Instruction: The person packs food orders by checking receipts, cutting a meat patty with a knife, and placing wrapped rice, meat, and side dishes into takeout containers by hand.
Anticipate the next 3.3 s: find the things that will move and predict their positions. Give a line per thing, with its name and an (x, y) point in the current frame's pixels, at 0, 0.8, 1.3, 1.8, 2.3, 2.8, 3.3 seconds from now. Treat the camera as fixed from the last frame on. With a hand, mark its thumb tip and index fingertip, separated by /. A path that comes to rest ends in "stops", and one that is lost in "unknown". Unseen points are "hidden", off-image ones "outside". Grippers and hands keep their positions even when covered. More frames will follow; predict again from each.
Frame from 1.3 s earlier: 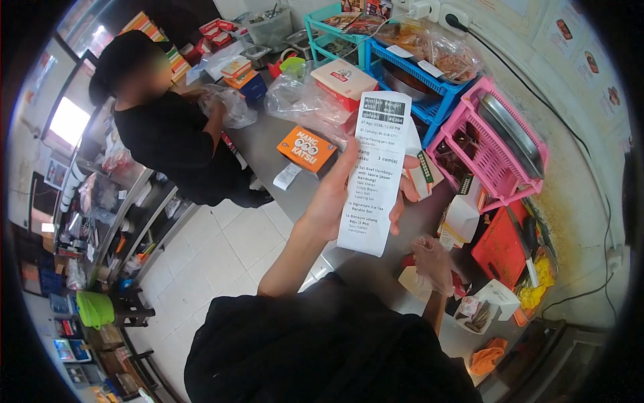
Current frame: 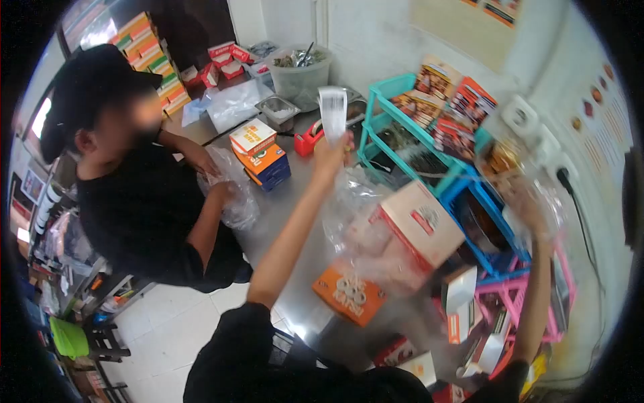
long white order receipt: (333, 113) hidden hidden (513, 171) (490, 394) (476, 377) (476, 377)
small bag of orange sauce: hidden (547, 213) (572, 268) (540, 302) outside outside outside
small bag of green sauce: hidden hidden hidden (517, 272) (499, 362) (484, 399) hidden
left hand: (347, 131)/(350, 134) (294, 71)/(294, 65) (294, 47)/(292, 40) (544, 241)/(544, 223) outside outside/(464, 398) (487, 385)/(484, 380)
right hand: (505, 192)/(509, 184) (555, 199)/(559, 212) (590, 260)/(579, 260) (560, 319)/(558, 305) outside outside (489, 400)/(491, 397)

